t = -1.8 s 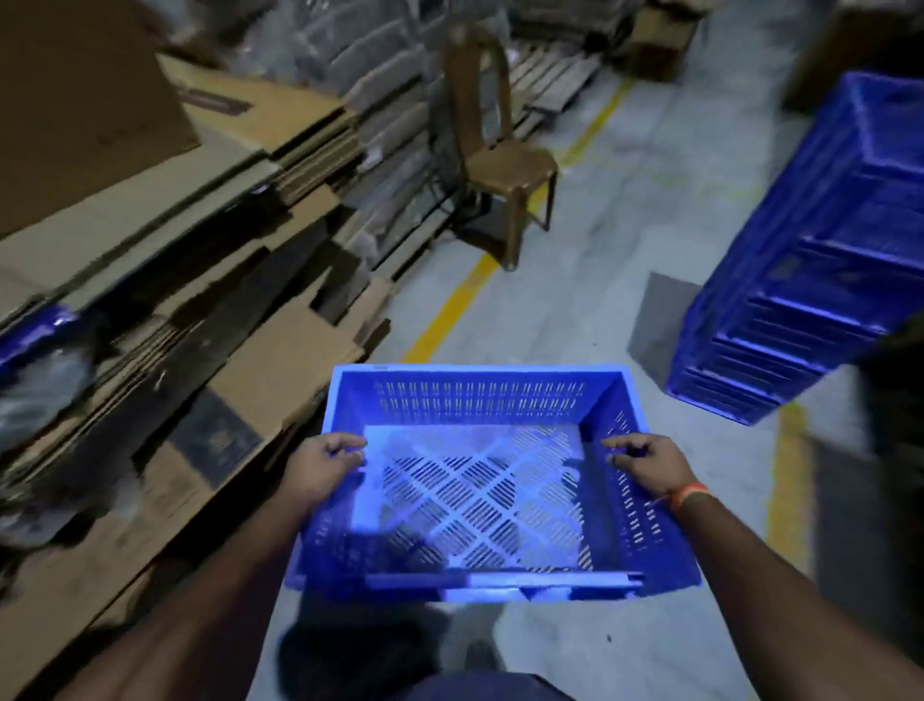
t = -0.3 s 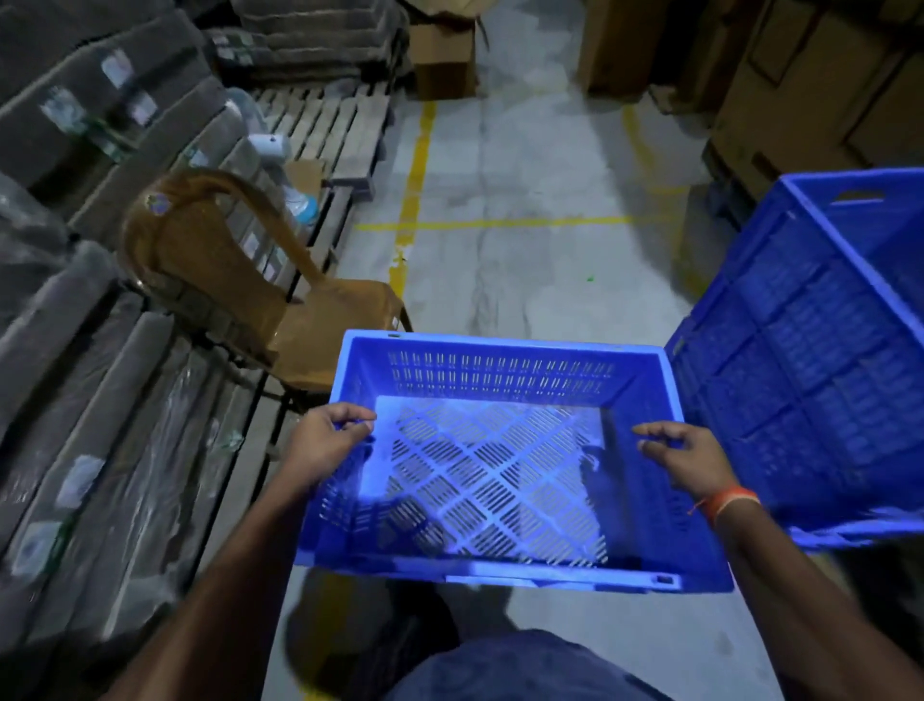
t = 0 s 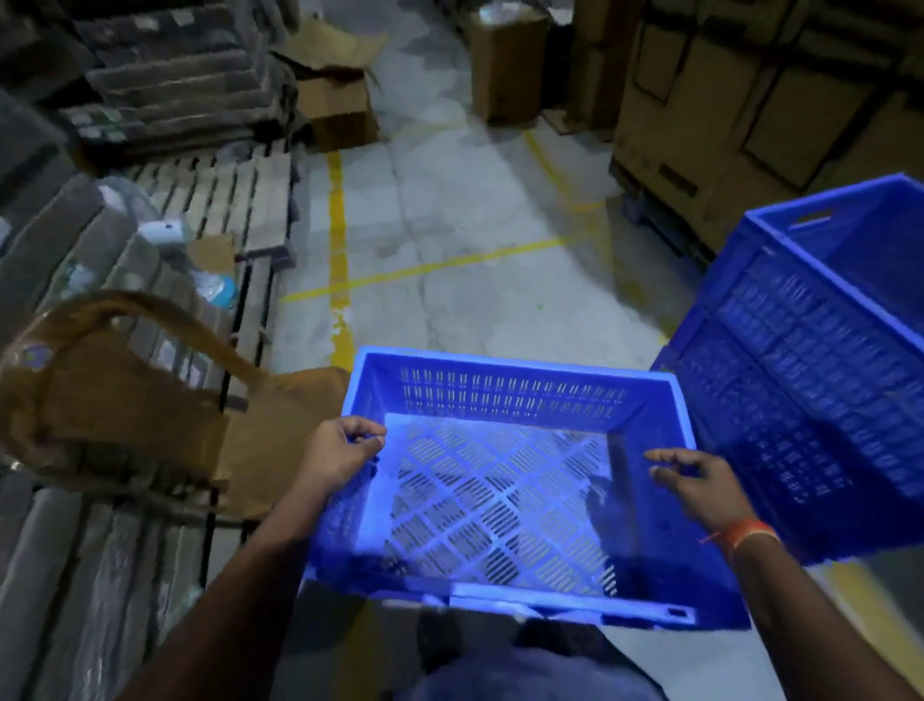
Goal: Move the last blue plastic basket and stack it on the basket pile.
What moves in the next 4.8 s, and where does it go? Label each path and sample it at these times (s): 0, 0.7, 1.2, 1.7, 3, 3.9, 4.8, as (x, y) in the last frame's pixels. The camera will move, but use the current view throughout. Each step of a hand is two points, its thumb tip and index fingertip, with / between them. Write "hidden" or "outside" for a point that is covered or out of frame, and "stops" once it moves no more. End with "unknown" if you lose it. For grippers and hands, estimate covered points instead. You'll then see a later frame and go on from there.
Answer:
blue plastic basket: (517, 489) (576, 344) (582, 278) (661, 221) outside outside outside
left hand: (376, 448)/(380, 444) (508, 259)/(511, 257) (557, 170)/(555, 170) (645, 80)/(641, 81) outside outside outside
right hand: (656, 474)/(649, 457) (684, 418)/(686, 406) (691, 355)/(691, 349) (858, 298)/(864, 307) outside outside outside

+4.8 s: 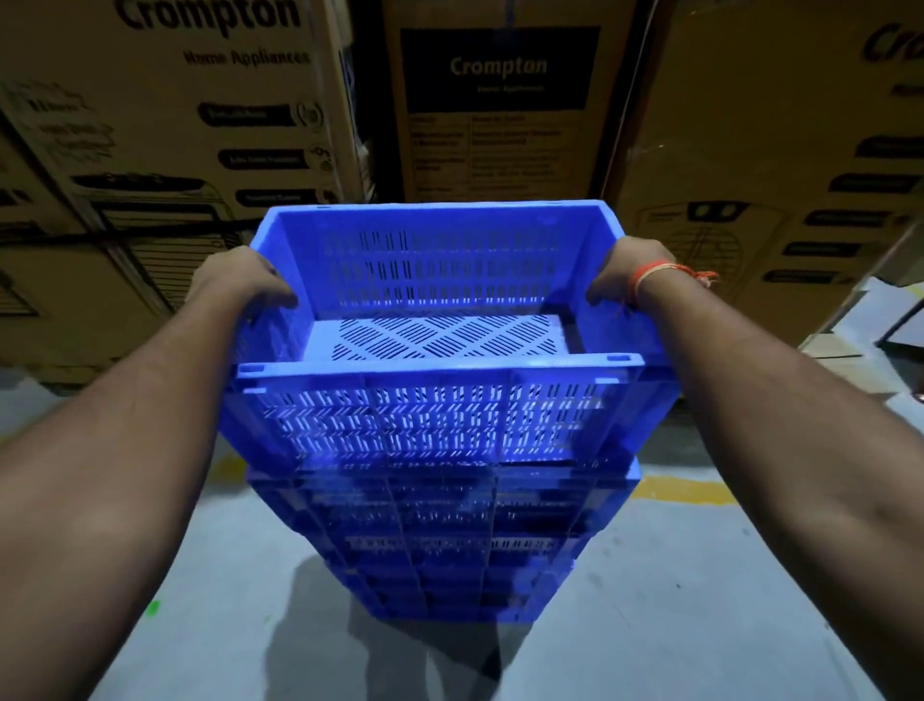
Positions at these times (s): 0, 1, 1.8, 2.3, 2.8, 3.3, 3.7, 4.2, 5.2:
blue plastic basket: (445, 341) (454, 347) (456, 345) (448, 346) (441, 348) (435, 368) (444, 357) (454, 352) (460, 356)
left hand: (298, 302)/(280, 302) (293, 304)/(280, 304) (299, 308)/(290, 305) (300, 307)/(289, 305) (289, 310)/(286, 306) (278, 324)/(275, 322) (298, 315)/(286, 311) stops
right hand: (584, 305)/(605, 295) (583, 310)/(607, 299) (595, 294)/(606, 294) (591, 297)/(604, 299) (595, 310)/(606, 302) (597, 332)/(613, 321) (616, 343)/(617, 334) (616, 327)/(618, 319) (622, 328)/(624, 323)

